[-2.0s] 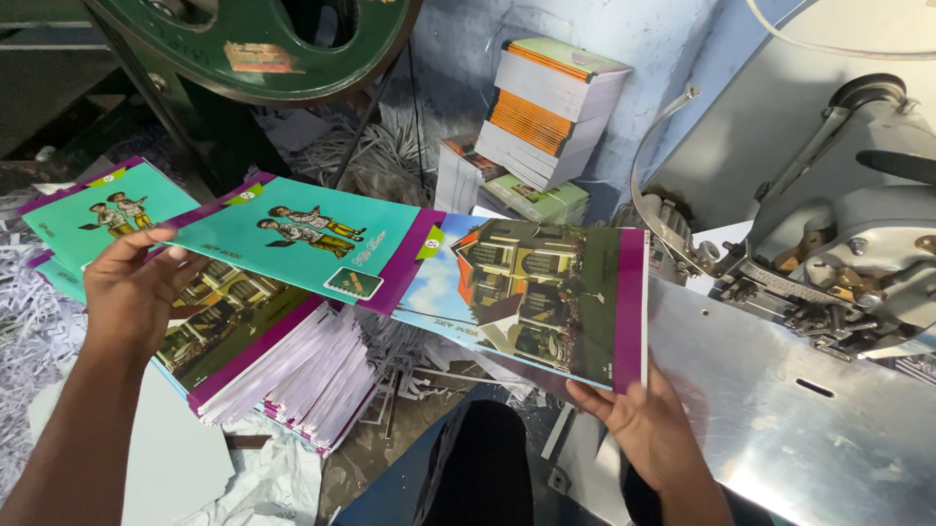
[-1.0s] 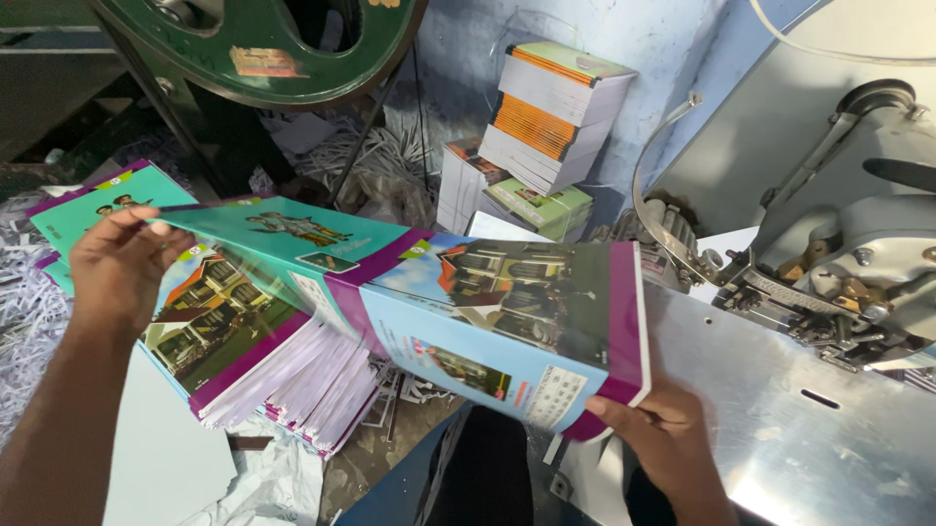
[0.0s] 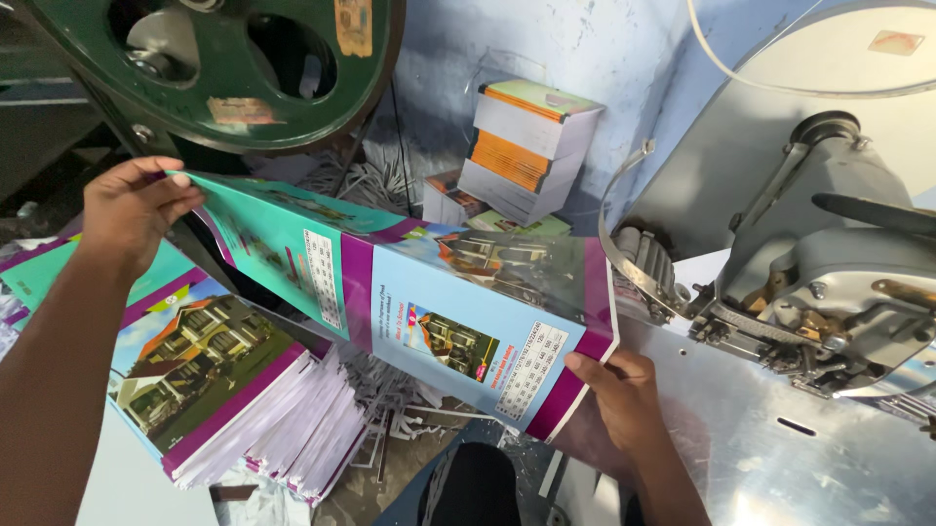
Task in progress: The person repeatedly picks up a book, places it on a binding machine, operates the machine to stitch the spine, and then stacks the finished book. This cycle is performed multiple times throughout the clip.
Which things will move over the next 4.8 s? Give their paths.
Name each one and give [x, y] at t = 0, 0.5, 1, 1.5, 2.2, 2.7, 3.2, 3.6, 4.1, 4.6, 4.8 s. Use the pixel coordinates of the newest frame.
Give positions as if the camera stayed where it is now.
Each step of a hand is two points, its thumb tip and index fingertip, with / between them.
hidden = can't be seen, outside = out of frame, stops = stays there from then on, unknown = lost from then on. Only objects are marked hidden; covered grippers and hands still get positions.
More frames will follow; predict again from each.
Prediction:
teal and blue booklet with purple bands: [363, 263] [369, 246] [411, 289] [464, 328] [531, 355] [561, 363] [573, 368] [572, 366] [608, 381] [645, 399] [646, 399]
left hand: [181, 180]/[177, 170] [197, 148]/[198, 140] [277, 177]/[280, 171] [344, 213]/[347, 208] [400, 234]/[402, 227] [425, 238]/[427, 231] [437, 239]/[437, 233] [433, 238]/[433, 233] [466, 252]/[454, 237] [494, 267]/[480, 251] [495, 266]/[482, 249]
right hand: [576, 361]/[568, 348] [568, 340]/[562, 325] [618, 333]/[613, 331] [672, 365]/[695, 407] [761, 402]/[785, 443] [806, 415]/[844, 380] [829, 426]/[862, 378] [828, 424]/[861, 382] [880, 444]/[918, 412] [931, 463]/outside [931, 461]/outside

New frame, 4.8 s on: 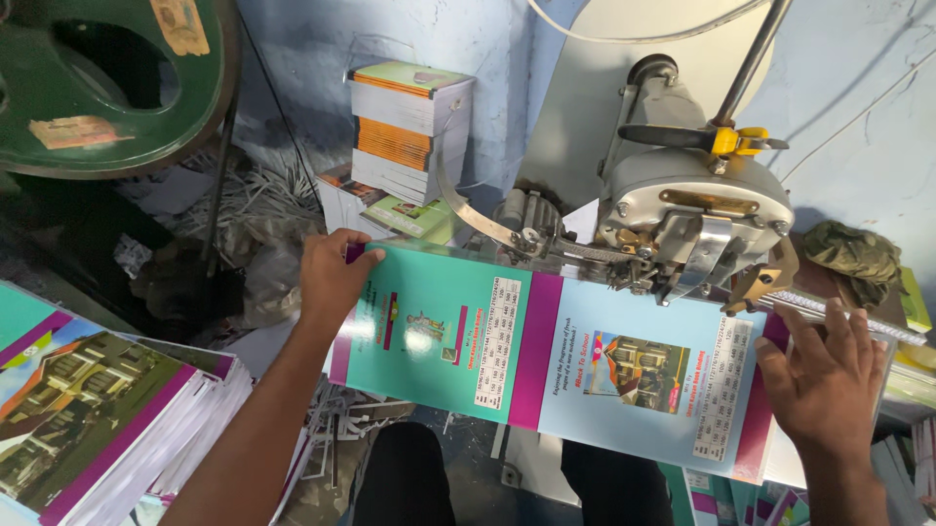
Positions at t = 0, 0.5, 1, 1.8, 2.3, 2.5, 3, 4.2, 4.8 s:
teal and blue booklet with purple bands: [535, 351] [570, 360] [589, 366] [625, 371] [676, 379] [690, 382] [692, 382] [790, 399] [797, 399]
left hand: [379, 255]/[364, 240] [408, 264]/[393, 251] [424, 267]/[407, 252] [451, 285]/[431, 261] [490, 307]/[481, 275] [500, 310]/[495, 279] [502, 310]/[496, 279] [579, 328]/[574, 291] [582, 328]/[577, 293]
right hand: [762, 349]/[783, 313] [806, 352]/[829, 322] [832, 356]/[854, 325] [684, 319]/[701, 287] [683, 320]/[711, 289] [697, 323]/[722, 303] [701, 322]/[729, 317] [690, 324]/[714, 293] [696, 325]/[720, 290]

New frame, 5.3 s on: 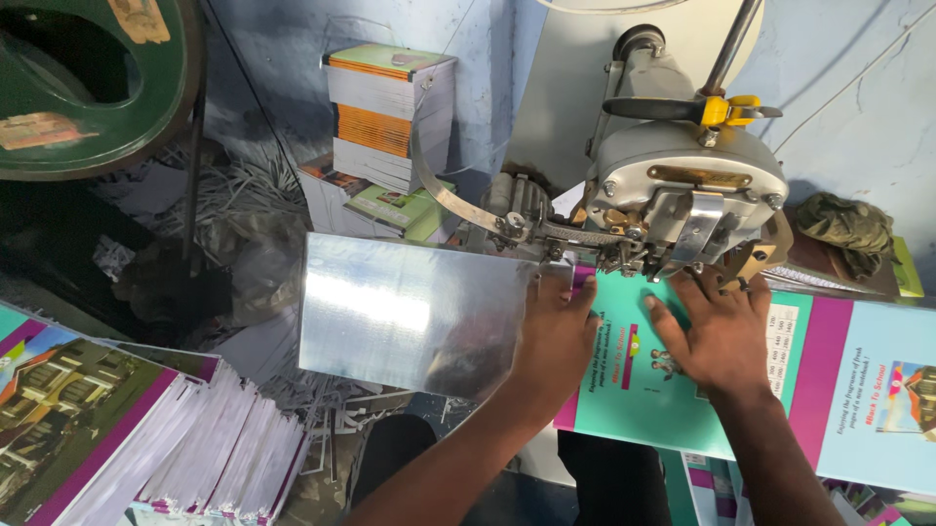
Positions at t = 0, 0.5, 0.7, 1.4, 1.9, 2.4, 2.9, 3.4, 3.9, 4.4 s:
teal and blue booklet with purple bands: [816, 378] [856, 387] [855, 387] [878, 399] outside outside outside outside outside outside
left hand: [597, 323]/[593, 279] [608, 337]/[611, 294] [606, 337]/[610, 295] [615, 337]/[617, 292] [670, 351]/[679, 305] [744, 392]/[747, 348] [778, 415]/[788, 382] [774, 412]/[786, 385] [774, 415]/[784, 383] [705, 384]/[711, 378]
right hand: [654, 306]/[673, 268] [682, 310]/[702, 274] [681, 310]/[702, 275] [777, 355]/[773, 277] [876, 381]/[873, 299] outside outside outside outside [855, 420]/[896, 378]

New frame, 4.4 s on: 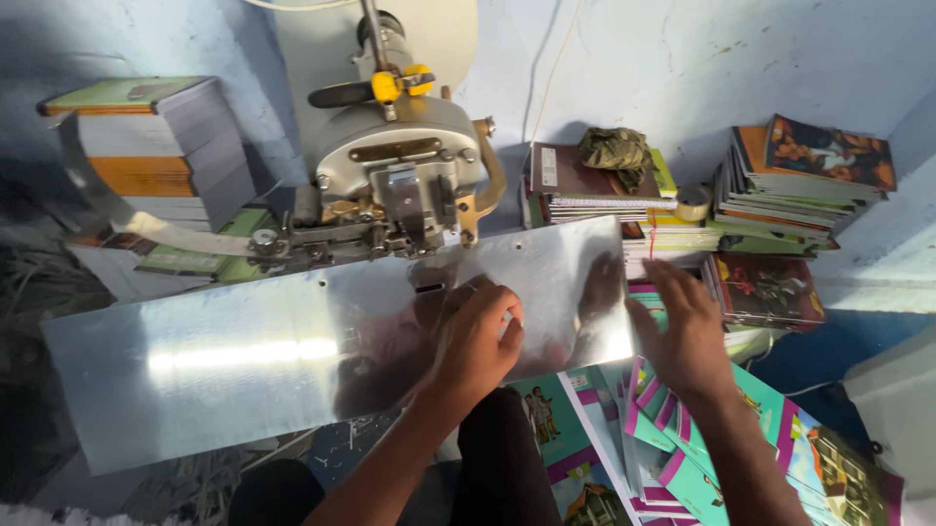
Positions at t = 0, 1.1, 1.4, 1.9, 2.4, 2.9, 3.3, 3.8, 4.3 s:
left hand: [513, 322]/[512, 315] [224, 360]/[220, 330] [160, 399]/[142, 370] outside outside outside outside outside outside
right hand: [633, 308]/[648, 265] [273, 328]/[247, 294] [209, 335]/[175, 300] [177, 358]/[148, 308] [178, 359]/[152, 308] [134, 454]/[126, 418] outside outside [118, 514]/[110, 501]

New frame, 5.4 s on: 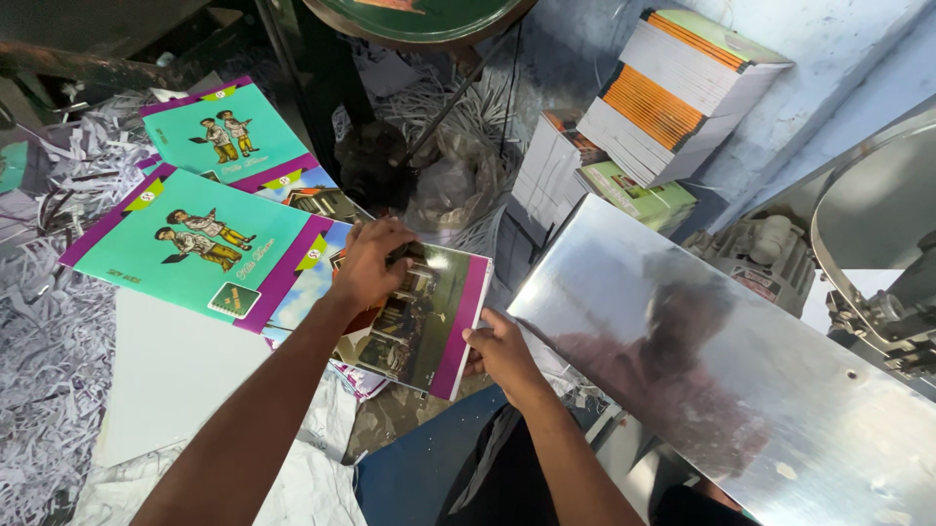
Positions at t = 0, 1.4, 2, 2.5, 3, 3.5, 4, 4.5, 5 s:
teal and blue booklet with purple bands: [285, 273] [369, 274] [493, 292] [501, 297] [511, 278] [517, 256] [520, 255] [515, 264] [474, 240]
left hand: [405, 267]/[413, 239] [439, 220]/[424, 201] [419, 199]/[372, 175] [367, 201]/[322, 178] [280, 237]/[285, 194] [303, 229]/[303, 196] [306, 207]/[304, 185] [309, 192]/[304, 170] [298, 128]/[293, 107]
right hand: [464, 331]/[459, 318] [550, 355]/[535, 353] [687, 411]/[672, 401] [693, 416]/[687, 401] [706, 410]/[700, 399] [734, 390]/[708, 384] [717, 472]/[764, 385] [759, 467]/[760, 436] [709, 462]/[706, 420]

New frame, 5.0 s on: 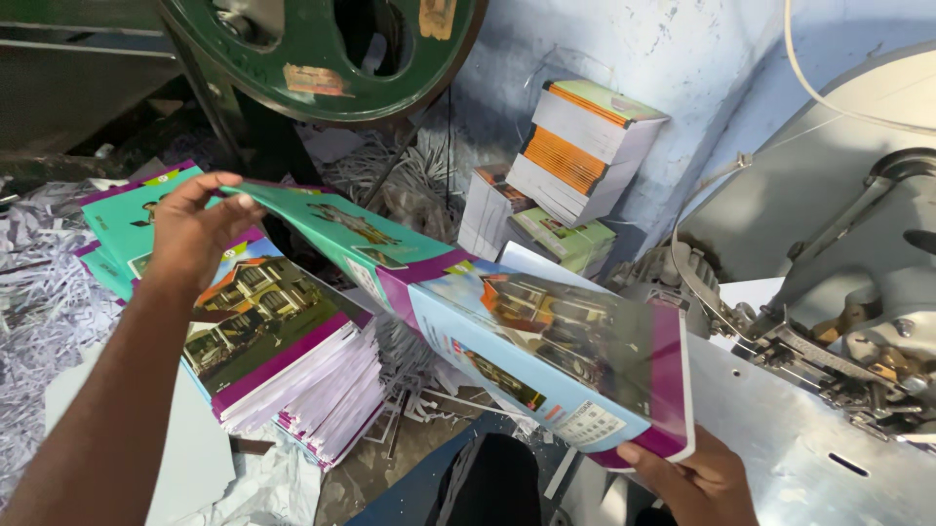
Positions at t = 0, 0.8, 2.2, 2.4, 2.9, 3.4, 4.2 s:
teal and blue booklet with purple bands: [402, 282] [410, 237] [418, 218] [415, 207] [433, 252] [412, 211] [448, 285]
left hand: [244, 200]/[238, 182] [268, 134]/[263, 117] [283, 107]/[278, 100] [275, 106]/[270, 96] [312, 148]/[308, 140] [274, 125]/[270, 118] [346, 169]/[337, 162]
right hand: [636, 456]/[631, 419] [616, 376]/[607, 358] [626, 300]/[609, 275] [626, 295]/[606, 266] [638, 329]/[628, 298] [623, 288]/[613, 262] [649, 336]/[638, 352]

